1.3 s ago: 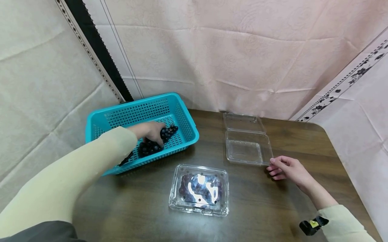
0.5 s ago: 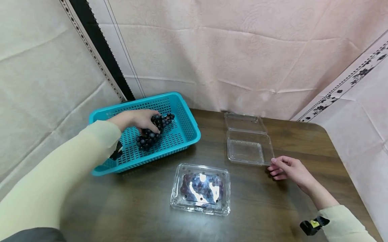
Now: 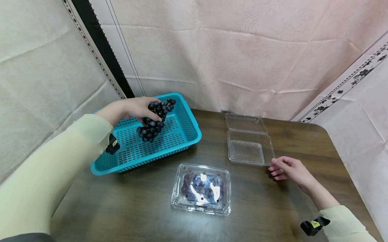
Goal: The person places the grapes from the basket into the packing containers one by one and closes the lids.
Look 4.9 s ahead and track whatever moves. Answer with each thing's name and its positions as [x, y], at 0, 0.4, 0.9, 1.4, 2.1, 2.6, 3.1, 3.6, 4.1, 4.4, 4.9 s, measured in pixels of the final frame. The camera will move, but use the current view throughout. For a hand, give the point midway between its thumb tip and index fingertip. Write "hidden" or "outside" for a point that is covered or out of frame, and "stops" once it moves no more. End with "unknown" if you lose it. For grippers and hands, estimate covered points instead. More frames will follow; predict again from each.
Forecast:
bunch of dark grapes: [156, 119] [166, 114] [186, 112] [206, 116] [231, 124] [247, 126] [254, 135] [253, 142] [252, 147] [249, 151] [247, 154]
left hand: [160, 110] [171, 104] [192, 105] [213, 110] [237, 118] [252, 121] [259, 132] [255, 139] [254, 145] [253, 150] [256, 155]

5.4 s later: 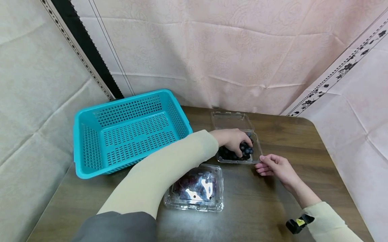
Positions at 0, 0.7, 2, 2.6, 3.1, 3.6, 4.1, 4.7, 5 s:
left hand: [246, 151] [243, 144] [217, 113] [220, 116] [220, 116] [219, 114] [220, 111] [223, 104] [225, 104]

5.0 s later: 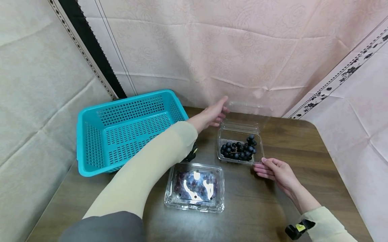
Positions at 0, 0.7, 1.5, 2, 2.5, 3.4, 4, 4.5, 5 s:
clear plastic clamshell container: [242, 136] [242, 141] [241, 146] stops
left hand: [227, 105] [234, 115] [236, 133] [235, 140] [232, 146] [230, 150] [229, 149] [229, 148] [223, 137]

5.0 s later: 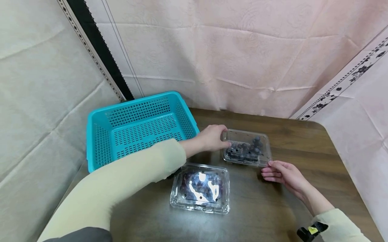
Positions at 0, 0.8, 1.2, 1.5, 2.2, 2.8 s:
left hand: [228, 138] [223, 149] [224, 156] [225, 158] stops

